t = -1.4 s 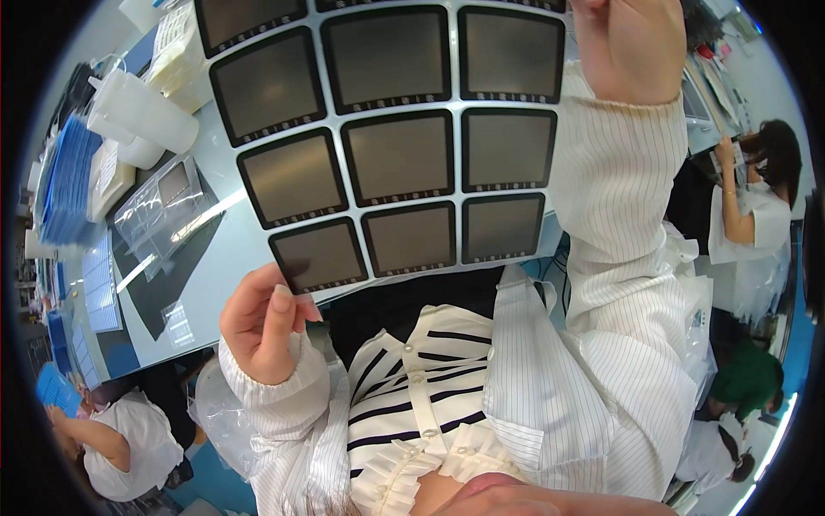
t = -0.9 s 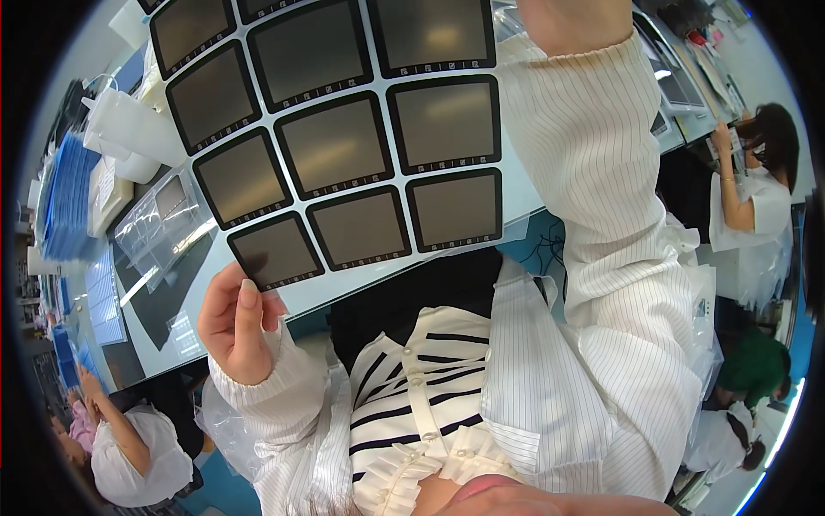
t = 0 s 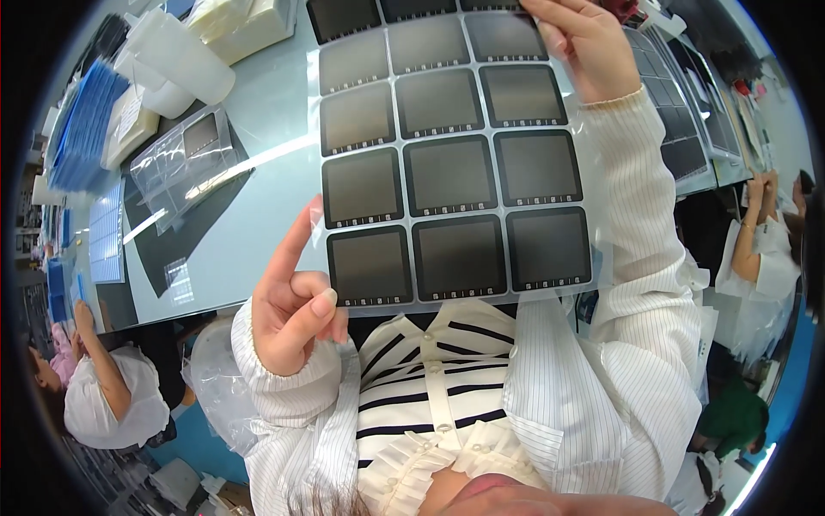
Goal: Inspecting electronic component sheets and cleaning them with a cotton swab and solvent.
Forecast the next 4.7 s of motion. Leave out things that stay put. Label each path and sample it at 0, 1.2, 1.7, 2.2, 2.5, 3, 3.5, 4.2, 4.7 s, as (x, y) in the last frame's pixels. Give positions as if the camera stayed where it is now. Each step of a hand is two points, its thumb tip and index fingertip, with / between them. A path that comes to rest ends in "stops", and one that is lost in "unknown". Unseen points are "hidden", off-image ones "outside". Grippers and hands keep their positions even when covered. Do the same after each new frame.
clear sheet of black-framed display panels: (445, 123) (425, 177) (407, 217) (398, 228) (398, 229) (380, 175) (381, 140) stops
translucent plastic squeeze bottle: (183, 57) (183, 57) (183, 57) (183, 57) (183, 57) (183, 57) (183, 57) (177, 49) (296, 71)
white cotton wad: hidden hidden (505, 49) (505, 49) (505, 49) (505, 49) (505, 49) (500, 54) (434, 60)
left hand: (324, 298)/(307, 210) (345, 356)/(350, 270) (346, 385)/(379, 337) (344, 386)/(337, 397) (343, 386)/(343, 385) (317, 330)/(328, 272) (310, 284)/(281, 209) (210, 35)/(162, 51) (285, 121)/(256, 49)
right hand: outside (512, 48)/(496, 41) (486, 84)/(472, 78) (477, 106)/(467, 108) (474, 109)/(468, 113) (454, 67)/(451, 73) (460, 47)/(486, 5) (502, 55)/(508, 38) (453, 60)/(435, 65)

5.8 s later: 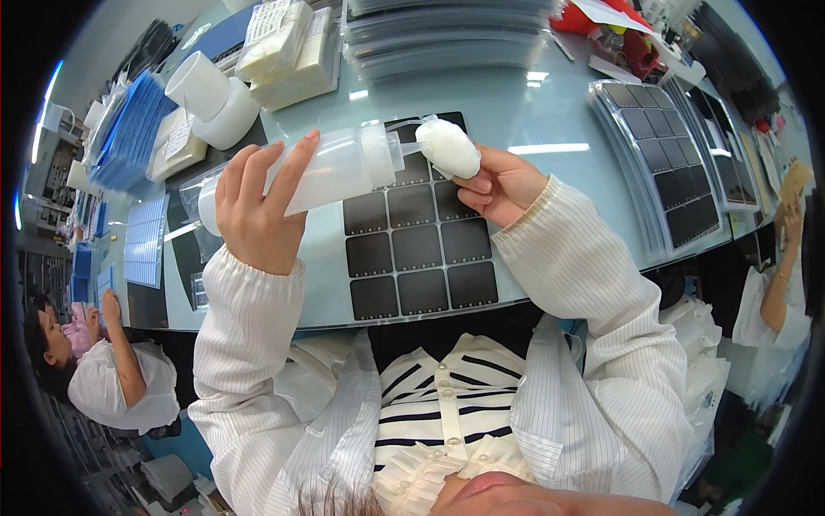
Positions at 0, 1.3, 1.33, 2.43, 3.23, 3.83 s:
translucent plastic squeeze bottle: (309, 174) (270, 99) stops
white cotton wad: (447, 147) (369, 146) (354, 174) (366, 125) (355, 242) (431, 181)
left hand: (299, 184)/(315, 136) (311, 240)/(304, 206) (315, 249)/(309, 214) (349, 268)/(319, 206) (304, 245)/(308, 214) (337, 253)/(338, 208)
right hand: (464, 143)/(450, 149) (386, 156)/(375, 144) (378, 183)/(365, 169) (377, 137)/(372, 124) (384, 244)/(374, 232) (433, 193)/(427, 176)

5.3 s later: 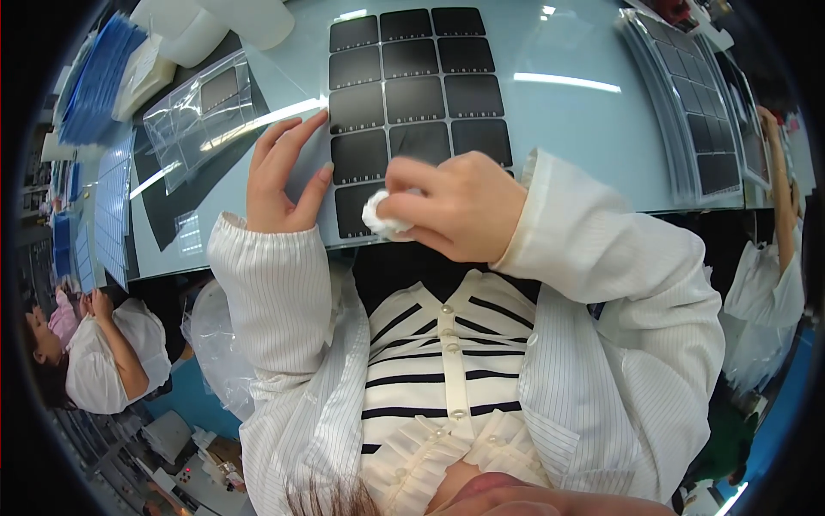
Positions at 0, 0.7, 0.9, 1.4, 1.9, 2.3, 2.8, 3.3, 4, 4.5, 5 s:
white cotton wad: (385, 215) (369, 144) (432, 2) (370, 99) (479, 4) (488, 37) (444, 160) (488, 154) (517, 165) (486, 144) (523, 176)
right hand: (421, 187)/(406, 172) (411, 126)/(391, 110) (433, 21)/(420, 7) (402, 79)/(387, 65) (477, 19)/(474, 3) (480, 61)/(479, 39) (474, 145)/(472, 129) (495, 187)/(493, 164) (533, 177)/(530, 155) (474, 149)/(484, 134) (514, 173)/(527, 164)

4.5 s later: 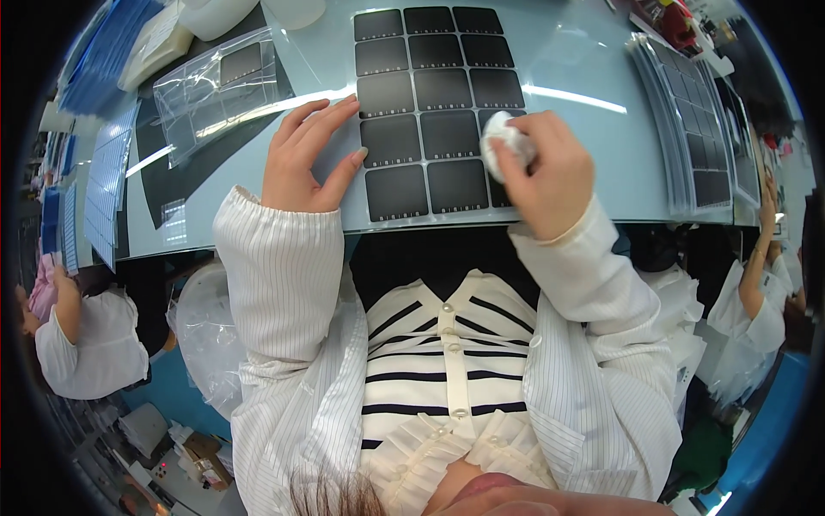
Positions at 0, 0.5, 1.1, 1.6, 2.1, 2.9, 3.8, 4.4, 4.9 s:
clear sheet of black-framed display panels: (442, 90) (442, 90) (442, 90) (442, 90) (442, 90) (390, 154) (397, 154) (389, 149) (419, 147)
white cotton wad: (505, 144) (539, 180) (528, 128) (468, 149) (466, 114) (410, 182) (346, 126) (374, 91) (585, 37)
left hand: (356, 156)/(360, 106) (355, 153)/(356, 106) (349, 157)/(358, 105) (338, 176)/(334, 122) (320, 184)/(315, 131) (285, 243)/(287, 177) (293, 237)/(289, 168) (293, 230)/(290, 165) (347, 260)/(330, 193)
right hand: (494, 148)/(504, 135) (529, 173)/(541, 166) (506, 139)/(517, 124) (477, 166)/(479, 141) (487, 123)/(480, 101) (442, 207)/(427, 191) (369, 124)/(358, 108) (396, 86)/(394, 67) (597, 81)/(606, 58)

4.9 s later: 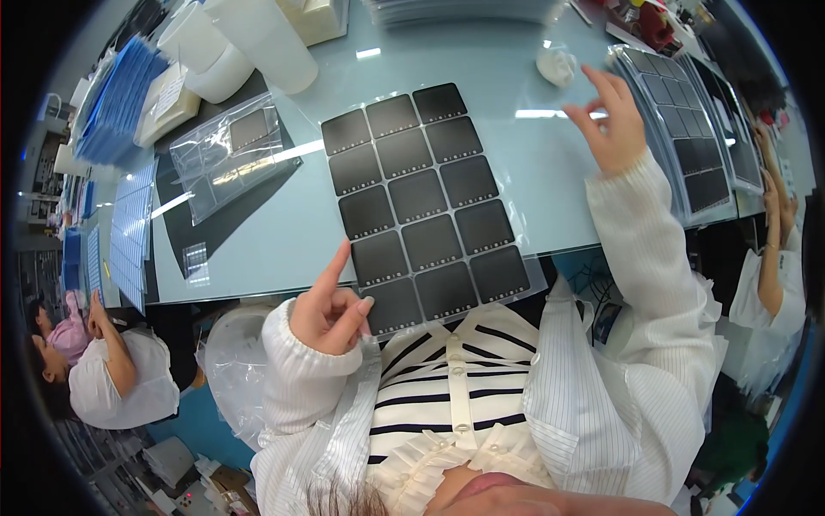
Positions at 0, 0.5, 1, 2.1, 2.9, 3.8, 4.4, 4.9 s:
clear sheet of black-framed display panels: (418, 196) (438, 202) (629, 144) (669, 128) hidden (684, 126) stops
clear sheet of black-framed display panels: hidden hidden hidden hidden hidden hidden (510, 200) (456, 225)
left hand: (360, 305)/(341, 246) (401, 335)/(379, 269) (382, 283)/(383, 242) (402, 213)/(405, 190) (407, 216)/(406, 191) (407, 214)/(410, 191) (331, 192)/(388, 195) (376, 251)/(380, 222)
right hand: (576, 108)/(582, 82) (546, 281)/(534, 297) (719, 228)/(712, 235) (726, 191)/(732, 196) unknown

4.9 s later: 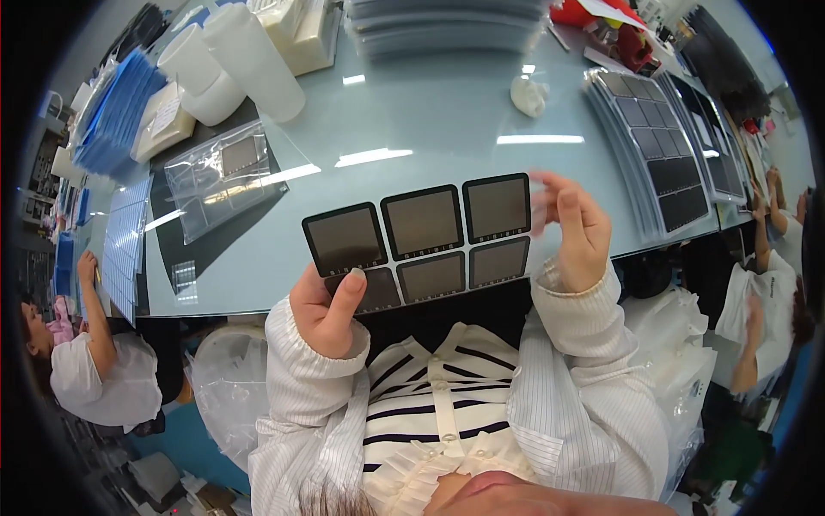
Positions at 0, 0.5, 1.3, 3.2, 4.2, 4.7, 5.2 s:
clear sheet of black-framed display panels: (427, 252) (472, 254) (474, 258) (401, 239) (406, 239) (448, 244) (469, 242)
left hand: (352, 275)/(356, 249) (380, 287)/(386, 279) (370, 299)/(365, 300) (300, 297)/(308, 280) (314, 293)/(310, 315) (361, 311)/(345, 326) (383, 318)/(375, 319)
right hand: (551, 197)/(542, 180) (573, 226)/(570, 234) unknown

